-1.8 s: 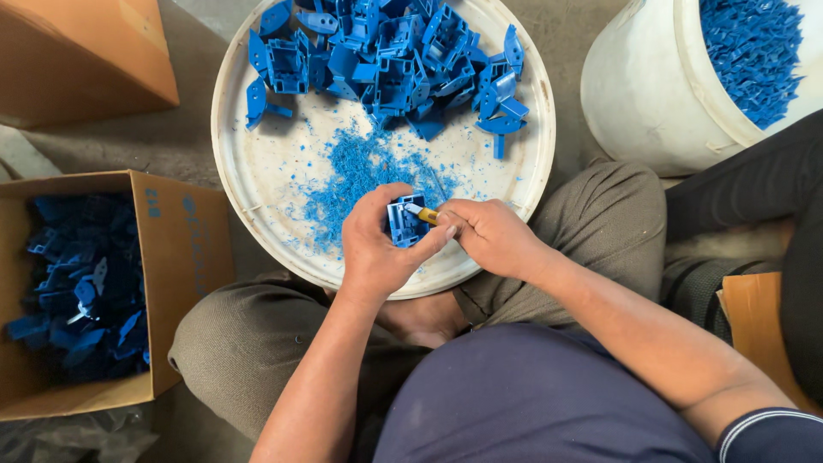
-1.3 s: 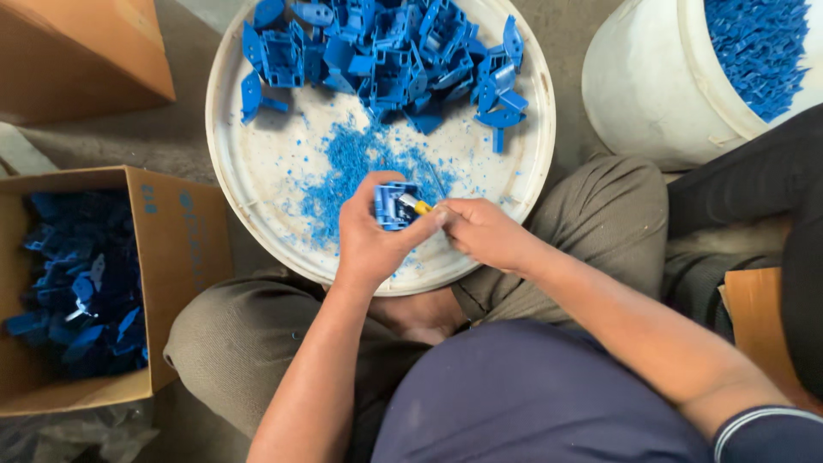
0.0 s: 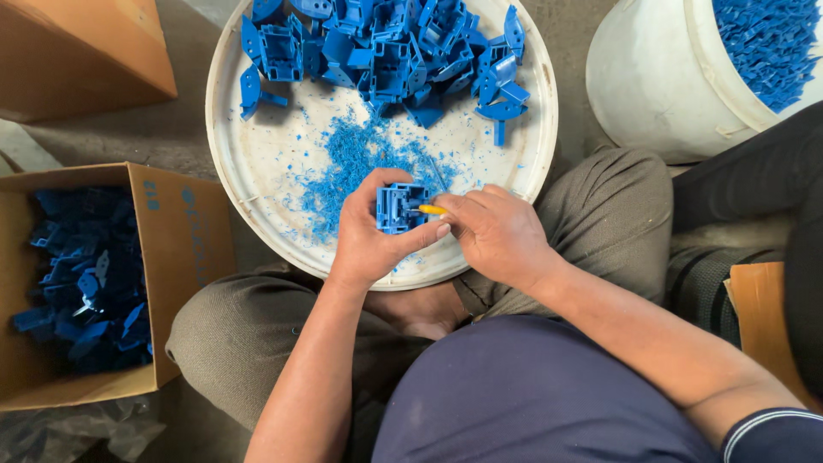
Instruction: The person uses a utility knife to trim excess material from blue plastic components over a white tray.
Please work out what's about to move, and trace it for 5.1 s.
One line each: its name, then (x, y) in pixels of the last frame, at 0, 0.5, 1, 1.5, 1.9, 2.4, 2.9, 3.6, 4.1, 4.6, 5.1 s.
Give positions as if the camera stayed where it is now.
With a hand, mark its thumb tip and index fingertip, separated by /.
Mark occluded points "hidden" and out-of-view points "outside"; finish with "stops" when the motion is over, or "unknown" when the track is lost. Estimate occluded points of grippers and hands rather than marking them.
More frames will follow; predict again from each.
yellow utility knife: (433, 210) (430, 226) (431, 232) (480, 190) (489, 190) (493, 201) (499, 190) (486, 184) (478, 179) (454, 197) (455, 208)
blue plastic component: (401, 208) (405, 218) (403, 219) (402, 225) (401, 274) (426, 240) (428, 226) (440, 209) (414, 214) (419, 217) (422, 220)
left hand: (445, 228)/(414, 188) (433, 245)/(423, 198) (434, 250)/(422, 202) (442, 256)/(403, 202) (416, 300)/(395, 262) (465, 273)/(436, 209) (467, 251)/(429, 197) (458, 226)/(431, 200) (429, 226)/(398, 190) (422, 231)/(402, 196) (419, 230)/(401, 198)
right hand: (456, 224)/(438, 201) (442, 233)/(444, 233) (444, 240)/(437, 226) (476, 204)/(459, 195) (487, 204)/(471, 201) (472, 224)/(464, 205) (474, 214)/(470, 188) (481, 188)/(480, 201) (484, 193)/(471, 177) (458, 203)/(463, 188) (459, 213)/(463, 202)

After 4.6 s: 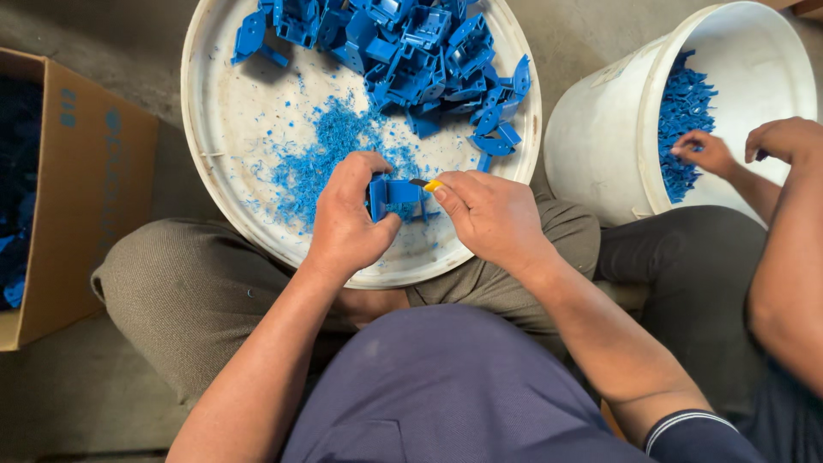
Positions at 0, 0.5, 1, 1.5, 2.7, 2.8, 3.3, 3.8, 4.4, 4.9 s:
yellow utility knife: (432, 186) (427, 198) (437, 189) (431, 193) (415, 198) (413, 199) (410, 206) (417, 210) (421, 195) (418, 206)
blue plastic component: (393, 197) (395, 201) (374, 190) (386, 203) (353, 199) (353, 199) (351, 204) (353, 211) (353, 210) (351, 217)
left hand: (391, 211)/(384, 172) (387, 210)/(382, 173) (381, 201)/(363, 170) (390, 208)/(376, 179) (376, 206)/(351, 176) (374, 204)/(349, 177) (373, 209)/(349, 186) (377, 214)/(356, 192) (375, 216)/(358, 195) (361, 202)/(363, 194)
right hand: (436, 192)/(440, 180) (432, 203)/(434, 194) (439, 195)/(433, 179) (410, 202)/(419, 194) (396, 212)/(415, 200) (393, 213)/(416, 204) (388, 221)/(416, 214) (395, 232)/(394, 213) (406, 209)/(401, 201) (400, 218)/(391, 210)

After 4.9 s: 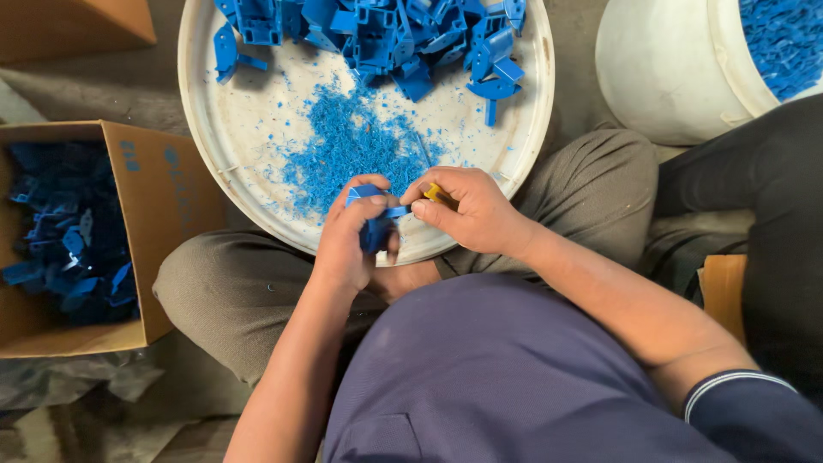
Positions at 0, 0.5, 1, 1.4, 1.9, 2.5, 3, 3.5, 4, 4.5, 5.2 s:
yellow utility knife: (435, 192) (430, 206) (446, 193) (492, 162) (492, 162) (408, 179) (400, 183) (399, 189) (403, 200) (405, 205) (417, 194)
blue plastic component: (374, 216) (387, 235) (365, 233) (23, 232) hidden hidden hidden hidden hidden hidden hidden
blue plastic component: (230, 53) (230, 53) (230, 53) (230, 53) (218, 63) (354, 197) (367, 209) (376, 212) (381, 211) (383, 209) (369, 195)
left hand: (377, 202)/(384, 189) (375, 204)/(407, 194) (354, 210)/(366, 191) (37, 220)/outside (237, 71)/(225, 80) (379, 217)/(362, 166) (359, 159)/(363, 156) (367, 166)/(369, 156) (374, 165)/(373, 156) (373, 164)/(370, 156) (356, 159)/(362, 152)
right hand: (418, 209)/(409, 202) (410, 229)/(401, 215) (423, 204)/(416, 198) (475, 156)/(467, 148) (479, 169)/(468, 160) (416, 184)/(396, 172) (374, 249)/(390, 177) (372, 255)/(397, 187) (376, 251)/(407, 203) (381, 245)/(415, 212) (386, 213)/(409, 201)

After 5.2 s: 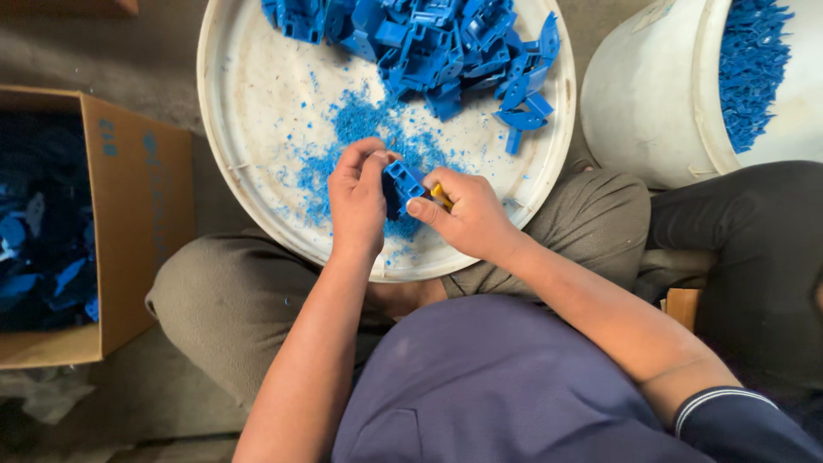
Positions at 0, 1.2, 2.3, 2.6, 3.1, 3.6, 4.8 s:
yellow utility knife: (440, 194) (438, 182) (435, 195) (429, 181) (430, 186) (438, 182) (434, 192)
left hand: (379, 152)/(385, 146) (387, 152)/(397, 171) (371, 152)/(384, 182) (379, 154)/(387, 185) (385, 153)/(388, 185) (390, 160)/(388, 169) (398, 172)/(390, 169)
right hand: (409, 208)/(427, 200) (402, 213)/(440, 185) (406, 212)/(433, 202) (404, 209)/(436, 185) (408, 208)/(440, 201) (407, 205)/(437, 186) (403, 199)/(440, 206)

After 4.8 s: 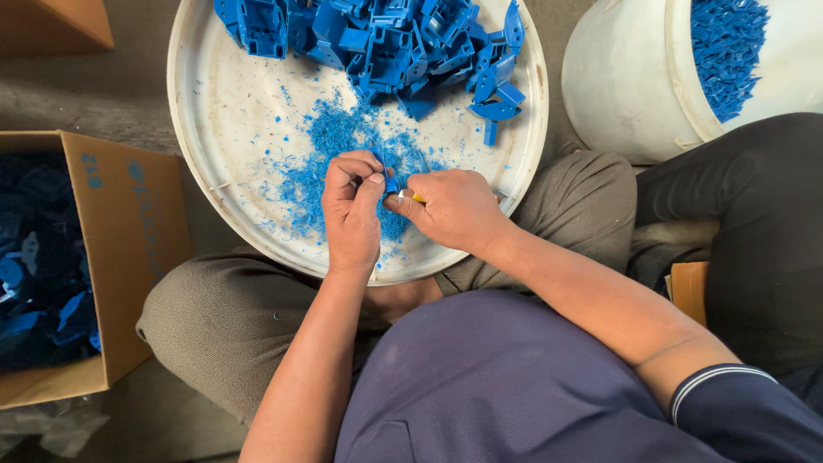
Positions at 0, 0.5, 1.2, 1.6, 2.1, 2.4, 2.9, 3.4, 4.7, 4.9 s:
blue plastic component: (388, 185) (391, 200) stops
left hand: (378, 180)/(369, 179) (371, 163)/(381, 179) (378, 164)/(381, 187) (379, 163)/(383, 188) (378, 162)/(379, 190) (377, 162)/(379, 190) (375, 159)/(377, 188) stops
right hand: (385, 207)/(425, 209) (389, 243)/(415, 188) (384, 251)/(420, 198) (386, 253)/(415, 197) (386, 250)/(416, 206) (386, 250)/(416, 205) (384, 248)/(419, 206) (380, 250)/(413, 202) (379, 248)/(411, 211) (378, 249)/(411, 209)

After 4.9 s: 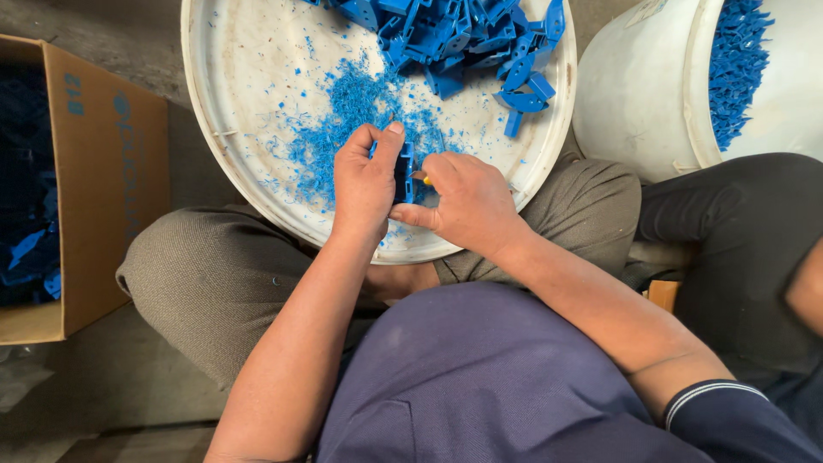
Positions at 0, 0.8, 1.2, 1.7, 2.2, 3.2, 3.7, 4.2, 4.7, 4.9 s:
yellow utility knife: (426, 180) (437, 165) (431, 168) (422, 143) (441, 161) (431, 166) (432, 170) (433, 169) (430, 186) (432, 190)
blue plastic component: (405, 175) (391, 154) (392, 150) (398, 164) (396, 169) (399, 164) (401, 163) (402, 169) (404, 177) (406, 179)
left hand: (397, 125)/(393, 156) (351, 125)/(359, 133) (353, 125)/(362, 133) (368, 119)/(380, 133) (375, 120)/(383, 140) (384, 114)/(378, 136) (399, 116)/(380, 146) (396, 121)/(378, 149) (411, 130)/(389, 153) (406, 128)/(389, 150)
right hand: (393, 220)/(430, 184) (401, 192)/(435, 176) (398, 179)/(428, 176) (427, 137)/(437, 138) (409, 159)/(429, 155) (400, 194)/(430, 167) (402, 195)/(428, 166) (401, 208)/(429, 168) (403, 217)/(442, 190) (398, 221)/(439, 192)

